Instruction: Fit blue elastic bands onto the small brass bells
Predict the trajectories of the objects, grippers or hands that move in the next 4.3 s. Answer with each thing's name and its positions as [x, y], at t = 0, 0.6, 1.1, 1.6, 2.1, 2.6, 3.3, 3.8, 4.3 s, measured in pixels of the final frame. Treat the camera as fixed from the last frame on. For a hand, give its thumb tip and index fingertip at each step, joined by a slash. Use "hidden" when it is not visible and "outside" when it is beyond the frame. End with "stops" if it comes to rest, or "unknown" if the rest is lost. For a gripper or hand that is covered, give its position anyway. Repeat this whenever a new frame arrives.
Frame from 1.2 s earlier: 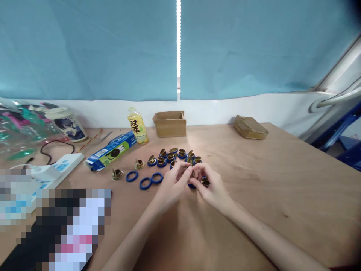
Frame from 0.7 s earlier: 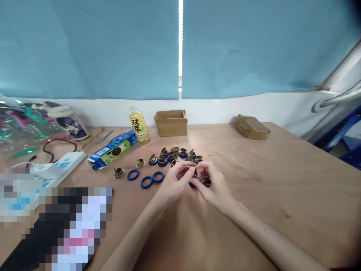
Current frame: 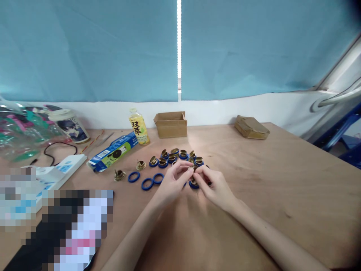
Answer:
small brass bell: [193, 171] [186, 168] [146, 167] [147, 169] stops
small brass bell: hidden hidden [168, 180] [168, 180] [168, 180] [167, 181] [183, 167] [185, 165] [188, 168]
blue elastic band: hidden hidden [169, 184] [169, 184] [169, 184] [167, 185] [185, 163] [185, 160] [188, 162]
left hand: [194, 170]/[194, 167] [185, 161]/[186, 160] [154, 166]/[148, 165] [156, 164]/[150, 167] [141, 154]/[141, 159] [173, 178]/[172, 180] [184, 164]/[178, 168] [186, 165]/[187, 160] [195, 177]/[188, 163]
right hand: [195, 176]/[196, 181] [198, 174]/[203, 188] [196, 176]/[199, 187] [188, 186]/[191, 196] [166, 196]/[158, 185] [192, 172]/[186, 170] [188, 172]/[186, 175] [190, 172]/[188, 160] [196, 169]/[192, 163]

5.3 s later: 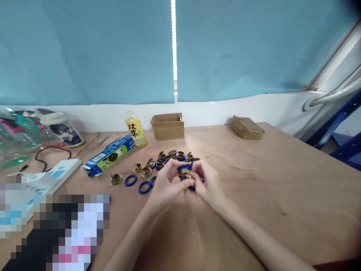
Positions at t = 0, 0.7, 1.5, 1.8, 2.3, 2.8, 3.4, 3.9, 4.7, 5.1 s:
small brass bell: [185, 173] [184, 171] [189, 168] [191, 164] [195, 161] [185, 174] [182, 172] [165, 190] hidden hidden
blue elastic band: [185, 168] [184, 167] [184, 171] [183, 169] [150, 181] [146, 182] stops
small brass bell: [178, 183] [178, 183] [178, 183] [178, 183] [178, 183] [178, 183] [178, 183] [178, 183] [184, 175] [185, 167]
blue elastic band: [178, 186] [178, 186] [178, 186] [178, 186] [178, 186] [178, 186] [178, 186] [178, 186] [182, 172] [183, 163]
left hand: [195, 180]/[186, 168] [194, 177]/[185, 165] [185, 166]/[184, 162] [184, 165]/[182, 163] [150, 174]/[149, 178] [185, 167]/[189, 175] [183, 166]/[187, 165] [172, 201]/[168, 193] [180, 169]/[181, 176] [183, 168]/[185, 171]
right hand: [193, 173]/[193, 173] [193, 174]/[191, 173] [188, 166]/[190, 173] [192, 163]/[195, 171] [197, 158]/[201, 166] [187, 181]/[184, 182] [195, 175]/[192, 175] [193, 173]/[192, 173] [182, 179]/[185, 173] [189, 174]/[187, 164]

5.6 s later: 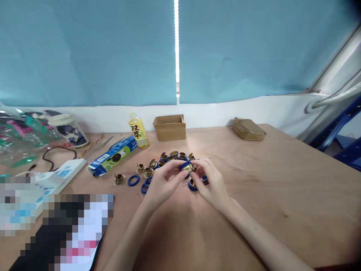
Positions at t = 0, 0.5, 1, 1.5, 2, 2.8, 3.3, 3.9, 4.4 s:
small brass bell: [188, 168] [189, 171] [190, 173] [191, 177] [187, 177] [189, 169] [192, 167] [192, 168] [200, 162]
blue elastic band: [186, 164] [188, 166] [189, 167] [190, 171] [186, 173] [189, 173] [192, 172] [192, 173] [183, 172]
left hand: [187, 172]/[188, 165] [190, 174]/[190, 164] [189, 178]/[189, 161] [190, 180]/[194, 165] [190, 182]/[194, 169] [191, 177]/[188, 165] [188, 172]/[185, 172] [186, 175]/[186, 176] [179, 169]/[177, 171]
right hand: [193, 173]/[190, 163] [193, 175]/[190, 165] [193, 172]/[190, 164] [196, 174]/[194, 171] [194, 174]/[193, 175] [193, 165]/[194, 169] [196, 165]/[199, 173] [194, 165]/[197, 174] [203, 160]/[206, 166]

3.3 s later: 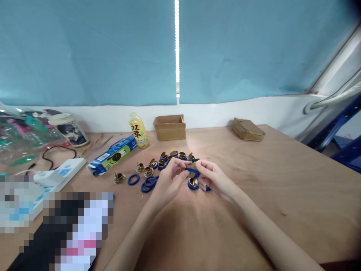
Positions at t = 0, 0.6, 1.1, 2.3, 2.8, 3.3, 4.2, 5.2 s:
small brass bell: [192, 166] [192, 167] [200, 161] [187, 175] [186, 173] [162, 161] [169, 181] hidden
blue elastic band: [192, 171] [192, 172] [183, 171] [154, 178] stops
small brass bell: [193, 182] [193, 182] [193, 182] hidden hidden hidden [193, 182] [189, 168]
blue elastic band: [193, 186] [193, 186] [193, 186] [193, 186] [193, 186] [193, 186] [192, 186] [188, 163]
left hand: [188, 171]/[185, 171] [186, 174]/[186, 175] [179, 168]/[177, 170] [189, 173]/[194, 174] [192, 177]/[194, 170] [171, 164]/[166, 157] [169, 182]/[172, 183] [187, 168]/[189, 168]
right hand: [196, 164]/[198, 172] [194, 164]/[197, 173] [203, 159]/[206, 165] [186, 182]/[195, 184] [189, 180]/[199, 186] [181, 185]/[182, 193] [194, 178]/[198, 181] [194, 171]/[191, 162]

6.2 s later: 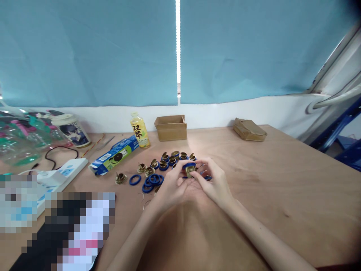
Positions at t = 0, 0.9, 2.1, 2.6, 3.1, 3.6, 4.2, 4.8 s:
small brass bell: [190, 171] [191, 174] [191, 173] [188, 171] [189, 164] [192, 166] [194, 163] [187, 175]
blue elastic band: [189, 166] [190, 169] [190, 169] [187, 169] [188, 167] [191, 171] [155, 173] [142, 174]
left hand: [193, 178]/[195, 165] [195, 182]/[197, 168] [189, 179]/[196, 167] [188, 177]/[195, 164] [189, 175]/[192, 158] [190, 171]/[186, 168] [153, 171]/[156, 169] [187, 168]/[188, 180]
right hand: [194, 172]/[195, 164] [198, 174]/[196, 170] [197, 173]/[195, 172] [196, 173]/[194, 172] [201, 159]/[196, 162] [195, 161]/[196, 169] [198, 160]/[202, 165] [183, 183]/[192, 181]

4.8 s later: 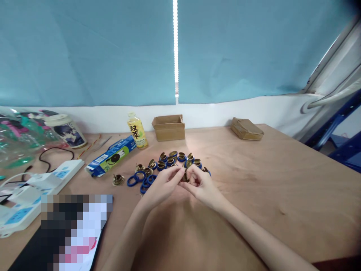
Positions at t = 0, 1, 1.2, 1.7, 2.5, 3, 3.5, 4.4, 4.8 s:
small brass bell: [186, 176] [184, 179] [183, 179] [152, 160] [177, 182] hidden hidden [176, 189] [176, 189]
left hand: [185, 169]/[187, 181] [186, 173]/[189, 175] [186, 173]/[189, 175] [162, 156]/[162, 157] [182, 187]/[181, 183] [184, 185]/[178, 187] [179, 179]/[178, 178] [185, 167]/[188, 168] [183, 167]/[184, 166]
right hand: [181, 184]/[190, 182] [185, 180]/[191, 188] [185, 178]/[192, 188] [181, 185]/[181, 195] [194, 167]/[192, 173] [191, 176]/[183, 169] [186, 175]/[181, 168] [188, 173]/[187, 179] [193, 170]/[188, 164]

